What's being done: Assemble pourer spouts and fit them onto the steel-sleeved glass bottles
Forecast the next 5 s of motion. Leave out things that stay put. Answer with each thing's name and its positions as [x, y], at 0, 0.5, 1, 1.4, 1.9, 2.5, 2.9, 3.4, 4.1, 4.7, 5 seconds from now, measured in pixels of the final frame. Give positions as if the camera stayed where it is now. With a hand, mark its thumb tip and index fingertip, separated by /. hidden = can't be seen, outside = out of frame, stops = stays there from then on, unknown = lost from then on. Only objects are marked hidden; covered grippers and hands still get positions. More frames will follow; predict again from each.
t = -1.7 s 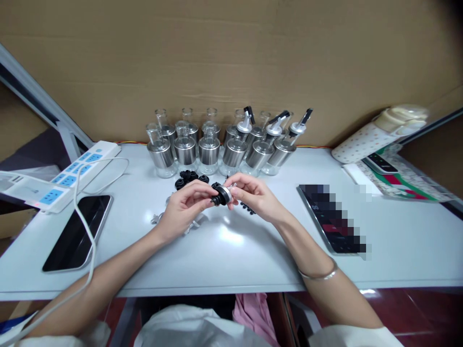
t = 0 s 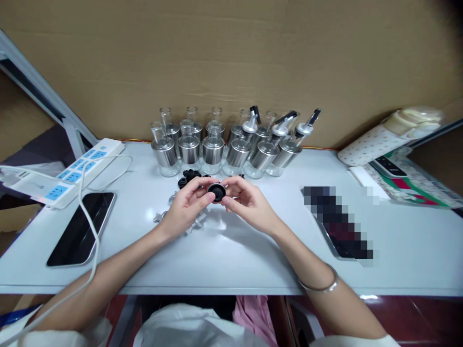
silver pourer spout: [223, 187] [224, 190] [222, 192] [220, 196] [219, 201] [214, 203] [225, 187] [217, 197] [218, 200] [223, 203] [223, 206]
black ribbed stopper: [217, 193] [218, 196] [217, 198] [215, 201] [214, 207] [210, 208] [222, 195] [213, 208] [210, 210] [215, 210] [216, 213]
black spout lever: hidden hidden hidden hidden hidden hidden hidden [248, 193] [248, 193] [235, 196] [234, 198]
left hand: [216, 193]/[217, 184] [219, 200]/[212, 192] [219, 205]/[214, 194] [219, 208]/[214, 200] [213, 216]/[210, 208] [206, 214]/[210, 208] [223, 206]/[223, 188] [213, 209]/[224, 202] [207, 209]/[224, 205] [214, 214]/[227, 204] [216, 217]/[228, 207]
right hand: [218, 200]/[219, 189] [220, 203]/[220, 192] [220, 204]/[218, 196] [220, 210]/[218, 200] [218, 216]/[224, 208] [217, 215]/[216, 208] [221, 204]/[232, 196] [241, 185]/[238, 184] [253, 187]/[250, 189] [231, 189]/[231, 189] [230, 196]/[228, 192]

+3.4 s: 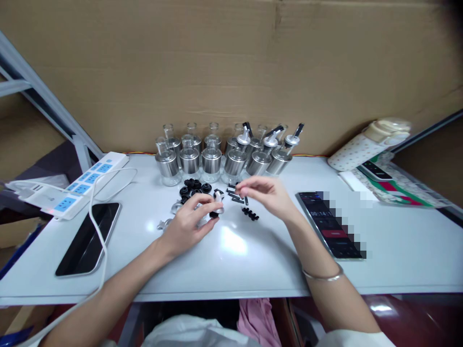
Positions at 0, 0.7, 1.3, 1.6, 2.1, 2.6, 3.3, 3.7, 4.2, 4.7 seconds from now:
silver pourer spout: [218, 203] [219, 206] [223, 209] [223, 212] [223, 212] [224, 213] [220, 208] [235, 195] [230, 151] [226, 141]
black ribbed stopper: [214, 214] [211, 215] [216, 216] [217, 218] [215, 219] [216, 222] [214, 216] [225, 196] hidden hidden
black spout lever: [245, 200] [246, 200] [234, 202] [233, 204] [231, 205] [230, 206] [229, 194] [248, 187] hidden hidden
steel-sleeved glass bottle: [211, 162] [211, 162] [211, 162] [211, 162] [211, 162] [211, 162] [211, 162] [211, 162] [211, 162] [212, 153]
left hand: [214, 214]/[224, 208] [209, 215]/[224, 211] [215, 219]/[227, 210] [217, 222]/[228, 213] [217, 223]/[226, 213] [216, 225]/[226, 215] [214, 220]/[211, 205] [210, 212]/[212, 197] [200, 205]/[207, 200] [200, 203]/[206, 195]
right hand: [239, 192]/[236, 191] [251, 194]/[249, 196] [229, 195]/[230, 196] [229, 202]/[228, 199] [233, 214]/[224, 196] [231, 216]/[223, 197] [225, 211]/[215, 201] [249, 179]/[244, 193] [209, 154]/[221, 141] [211, 134]/[217, 130]

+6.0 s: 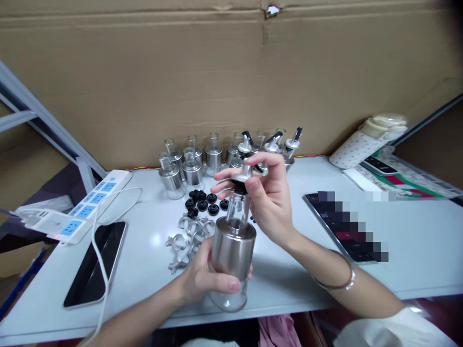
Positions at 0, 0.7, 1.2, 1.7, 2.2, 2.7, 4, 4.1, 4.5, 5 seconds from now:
silver pourer spout: [244, 176] [240, 180] [227, 176] [228, 184] [235, 191] [240, 196] [213, 148] stops
black ribbed stopper: [240, 188] [238, 190] [226, 187] [227, 196] [234, 205] hidden hidden hidden hidden hidden
black spout lever: hidden [240, 163] [237, 170] [234, 175] [235, 175] [238, 179] [215, 140] stops
steel-sleeved glass bottle: [233, 251] [228, 248] [223, 238] [225, 238] [231, 248] [233, 251] [211, 172] stops
left hand: [241, 291]/[245, 264] [235, 280]/[244, 258] [234, 262]/[235, 246] [240, 256]/[230, 241] [250, 270]/[238, 250] [251, 276]/[241, 249] [270, 299]/[272, 302] [270, 296]/[271, 300] [265, 283]/[262, 283] [258, 270]/[256, 270]
right hand: [251, 176]/[248, 167] [261, 182]/[240, 182] [210, 217]/[221, 174] [219, 203]/[230, 188] [214, 206]/[230, 170] [220, 206]/[234, 171] [209, 162]/[204, 152] [211, 163]/[204, 152] [212, 216]/[208, 217] [214, 223]/[216, 225]

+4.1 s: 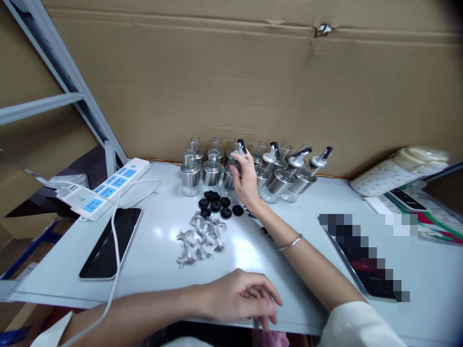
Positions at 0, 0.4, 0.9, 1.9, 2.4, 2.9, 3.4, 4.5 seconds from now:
silver pourer spout: [220, 227] [220, 227] [227, 226] [246, 225] [253, 228] [255, 230] [255, 227] [260, 232]
small black spout plug: hidden hidden hidden hidden [266, 228] [261, 215] [263, 214] [268, 220]
left hand: [287, 309]/[281, 313] [282, 295]/[273, 294] [273, 280]/[268, 281] [248, 240]/[243, 223] [245, 238]/[253, 231] [248, 241]/[252, 230] [246, 238]/[253, 224] [251, 244]/[258, 229]
right hand: [233, 166]/[228, 155] [227, 219]/[222, 218] [228, 226]/[229, 227] [244, 229]/[246, 230] [268, 226]/[266, 226] [261, 216]/[261, 219] [267, 210]/[261, 213] [269, 216]/[255, 220]

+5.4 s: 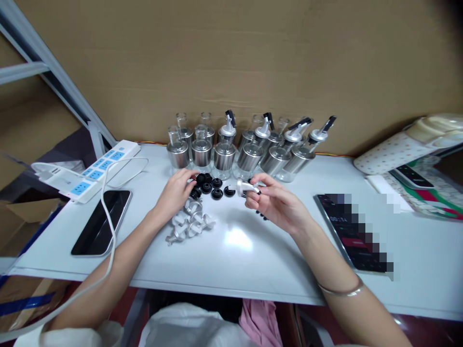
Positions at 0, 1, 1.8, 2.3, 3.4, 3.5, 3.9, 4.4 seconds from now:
silver pourer spout: [244, 188] [241, 188] [240, 190] [236, 193] [238, 201] stops
small black spout plug: [258, 192] [254, 193] [254, 195] [250, 197] hidden hidden hidden hidden
black ribbed stopper: [194, 182] [196, 181] [220, 192] [225, 194] [229, 203] [230, 201] [231, 204] [233, 205]
left hand: [195, 181]/[200, 175] [196, 176]/[198, 177] [210, 191]/[213, 192] [214, 193]/[220, 191] [224, 204]/[226, 199] [225, 205]/[227, 200] [229, 206]/[229, 203] [227, 206]/[233, 193]
right hand: [258, 190]/[254, 183] [254, 190]/[251, 185] [253, 193]/[250, 188] [248, 193]/[246, 191] [242, 200]/[241, 197] [242, 201]/[240, 197] [244, 203]/[241, 199] [245, 203]/[240, 198]

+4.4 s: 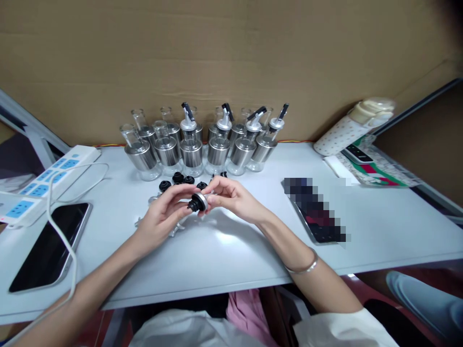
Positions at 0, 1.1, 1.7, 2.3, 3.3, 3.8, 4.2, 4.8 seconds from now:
silver pourer spout: [203, 200] [200, 194] [196, 199] [195, 199] [193, 197] [192, 196] [195, 200] [197, 203]
black ribbed stopper: [196, 203] [199, 201] [196, 206] [194, 206] [192, 205] [191, 206] [192, 211] [194, 214]
left hand: [191, 206]/[196, 191] [193, 208]/[199, 191] [189, 213]/[191, 203] [187, 211]/[190, 203] [191, 208]/[195, 195] [192, 210]/[197, 197] [193, 212]/[200, 203] [195, 214]/[202, 209]
right hand: [206, 199]/[204, 195] [202, 210]/[205, 197] [203, 216]/[199, 205] [200, 216]/[196, 207] [198, 203]/[196, 200] [198, 203]/[194, 200] [237, 180]/[233, 183] [229, 188]/[222, 190]

